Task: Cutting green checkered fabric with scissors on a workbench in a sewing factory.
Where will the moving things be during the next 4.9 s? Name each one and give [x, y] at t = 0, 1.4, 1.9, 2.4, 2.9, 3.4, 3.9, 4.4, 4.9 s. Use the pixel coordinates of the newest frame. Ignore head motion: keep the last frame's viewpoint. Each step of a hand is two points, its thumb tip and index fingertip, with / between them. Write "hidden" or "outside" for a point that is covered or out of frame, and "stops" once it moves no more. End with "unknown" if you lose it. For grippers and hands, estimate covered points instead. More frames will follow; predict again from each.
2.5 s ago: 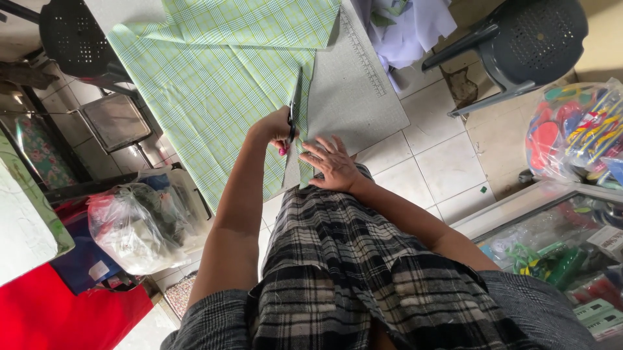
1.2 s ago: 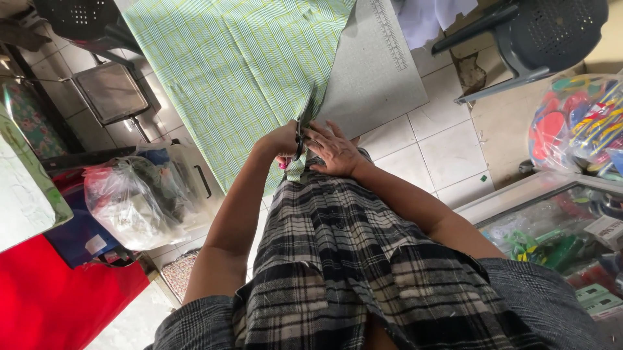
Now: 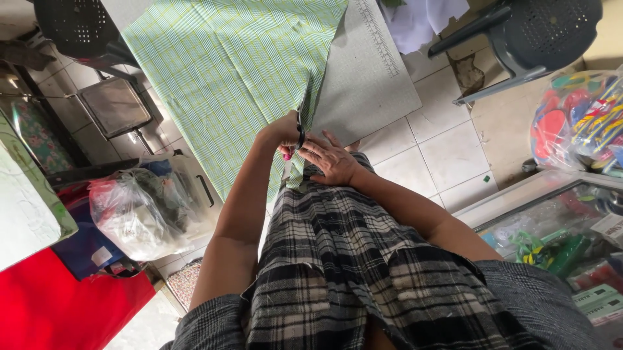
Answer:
scissors with pink and black handles: [301, 121] [304, 119] [301, 127] [304, 118] [307, 108] [309, 98] [311, 89] [313, 81] [316, 75]
large green checkered fabric: [238, 73] [240, 72] [242, 77] [242, 73] [244, 67] [246, 61] [245, 56] [245, 53] [248, 49]
green checkered fabric strip: [300, 157] [305, 151] [313, 129] [313, 133] [315, 117] [315, 110] [316, 103] stops
left hand: [309, 145]/[297, 127] [316, 153]/[300, 134] [307, 158]/[298, 140] [308, 146]/[302, 129] [311, 140]/[305, 120] [311, 129]/[306, 112] [313, 123]/[308, 103] [314, 114]/[311, 93] [318, 107]/[312, 88]
right hand: [311, 179]/[295, 149] [309, 182]/[294, 169] [309, 148]/[307, 120] [307, 153]/[305, 122] [307, 154]/[305, 121] [309, 156]/[307, 124] [309, 156]/[304, 123] [311, 146]/[305, 125] [320, 138]/[306, 131]

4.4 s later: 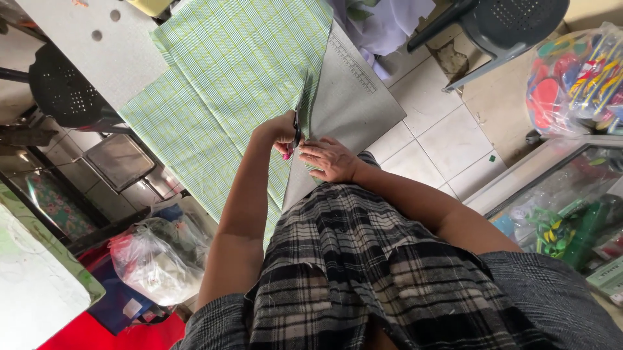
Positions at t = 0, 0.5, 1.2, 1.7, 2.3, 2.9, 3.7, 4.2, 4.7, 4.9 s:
scissors with pink and black handles: [298, 115] [300, 109] [307, 94] [306, 87] [308, 73] [312, 65] [291, 93] [290, 121] [291, 115] [292, 113]
large green checkered fabric: [230, 102] [231, 97] [237, 82] [238, 73] [239, 68] [239, 63] [231, 79] [234, 99] stops
green checkered fabric strip: [307, 131] [307, 128] [310, 122] [313, 122] [310, 119] [312, 113] [311, 120] [309, 138] stops
left hand: [305, 146]/[299, 125] [307, 139]/[299, 120] [313, 126]/[307, 109] [313, 117]/[307, 101] [315, 104]/[309, 88] [320, 94]/[312, 79] [298, 122]/[291, 105] [297, 150]/[289, 132] [297, 143]/[293, 124] [297, 141]/[294, 123]
right hand: [308, 174]/[299, 156] [316, 165]/[301, 160] [310, 167]/[300, 162] [310, 164]/[302, 160] [309, 163]/[300, 160] [311, 158]/[298, 153] [317, 140]/[305, 122] [320, 146]/[302, 119] [321, 150]/[302, 123] [321, 151]/[300, 123]

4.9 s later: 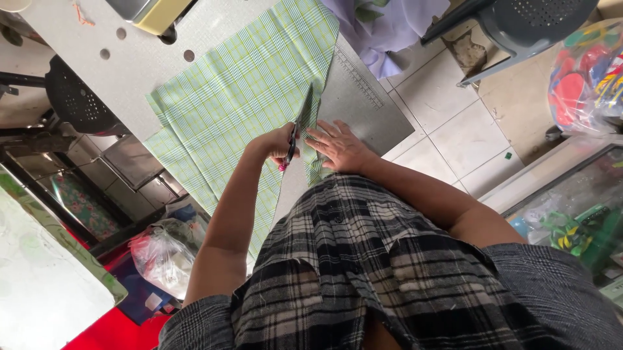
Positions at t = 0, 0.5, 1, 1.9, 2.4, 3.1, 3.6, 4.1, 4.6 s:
scissors with pink and black handles: [296, 130] [299, 122] [303, 107] [303, 96] [303, 89] [305, 82] [310, 81] [320, 59] [325, 49]
large green checkered fabric: [236, 117] [235, 114] [232, 112] [233, 108] [231, 104] [231, 102] [234, 103] [234, 97] [236, 90]
green checkered fabric strip: [311, 157] [312, 155] [312, 148] [312, 145] [313, 138] [313, 130] [314, 124] [318, 112] [321, 106]
left hand: [301, 159]/[298, 139] [304, 150]/[301, 132] [310, 140]/[305, 121] [309, 130]/[305, 111] [311, 121]/[306, 103] [311, 113]/[307, 95] [315, 107]/[309, 93] [331, 86]/[319, 72] [330, 77]/[325, 61]
right hand: [325, 166]/[304, 140] [325, 167]/[303, 141] [326, 167]/[303, 141] [328, 167]/[305, 143] [330, 168]/[305, 144] [329, 124]/[322, 109] [328, 8]/[334, 10] outside outside

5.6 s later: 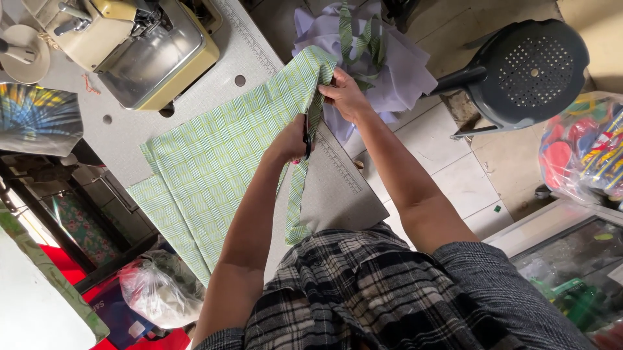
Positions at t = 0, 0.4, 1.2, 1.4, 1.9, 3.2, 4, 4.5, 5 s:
scissors with pink and black handles: [308, 124] [311, 127] [313, 119] [314, 114] [312, 110] [309, 106] [312, 110] [303, 128] [208, 207]
large green checkered fabric: [218, 163] [218, 163] [218, 163] [218, 163] [216, 165] [215, 169] [214, 169] [214, 167] [252, 158]
green checkered fabric strip: [299, 175] [299, 175] [299, 169] [300, 169] [301, 166] [303, 163] [302, 163] [298, 171] [446, 56]
left hand: [313, 144]/[307, 131] [313, 151]/[308, 135] [313, 141]/[310, 127] [312, 133]/[312, 120] [312, 133]/[310, 119] [321, 133]/[308, 115] [309, 133]/[310, 108] [300, 145]/[300, 130] [224, 224]/[203, 212]
right hand: [317, 87]/[315, 74] [325, 69]/[325, 66] [329, 71]/[331, 44] [328, 74]/[330, 48] [324, 78]/[340, 54] [316, 84]/[325, 64] [304, 67]/[313, 69] [308, 66]/[319, 76] [459, 14]/[454, 22]

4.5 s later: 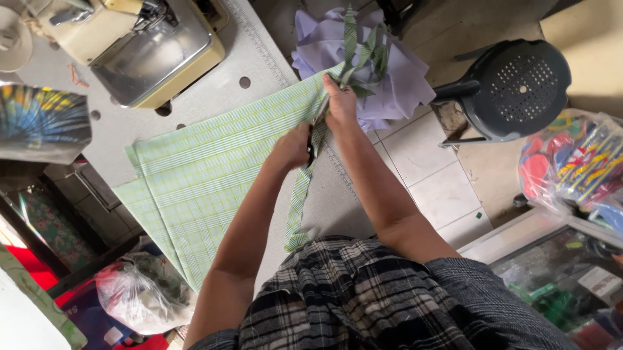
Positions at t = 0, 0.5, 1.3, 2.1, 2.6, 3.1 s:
scissors with pink and black handles: [311, 134] [206, 214] [213, 156] [220, 151] stops
large green checkered fabric: [212, 169] [256, 163] [231, 163] stops
green checkered fabric strip: [304, 177] [458, 71] [386, 156] [439, 196] [363, 136] [367, 133]
left hand: [308, 152]/[309, 136] [226, 230]/[204, 217] [232, 175]/[211, 163] [362, 274]/[359, 272] [344, 186]/[337, 182] [357, 181]/[348, 173]
right hand: [320, 73]/[328, 82] [473, 33]/[465, 40] [473, 62]/[466, 60] [520, 110]/[506, 113] [383, 98]/[375, 92] [386, 75]/[383, 83]

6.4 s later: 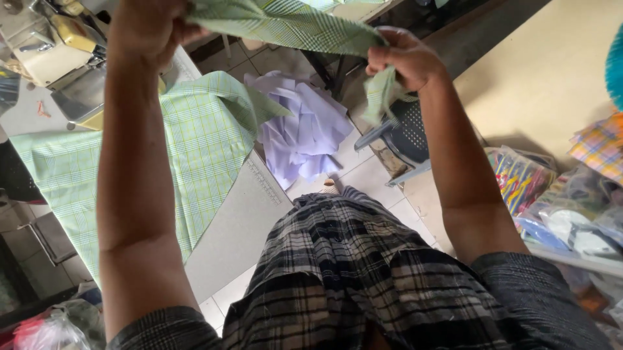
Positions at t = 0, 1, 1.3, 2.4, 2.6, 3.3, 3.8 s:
bunch of green checkered fabric strips: [297, 29] [334, 29] [323, 42] [306, 2] outside outside hidden
right hand: [371, 52]/[367, 48] [308, 0]/outside [304, 6]/[292, 23] outside outside [318, 161]/[310, 151] [261, 229]/[237, 216]

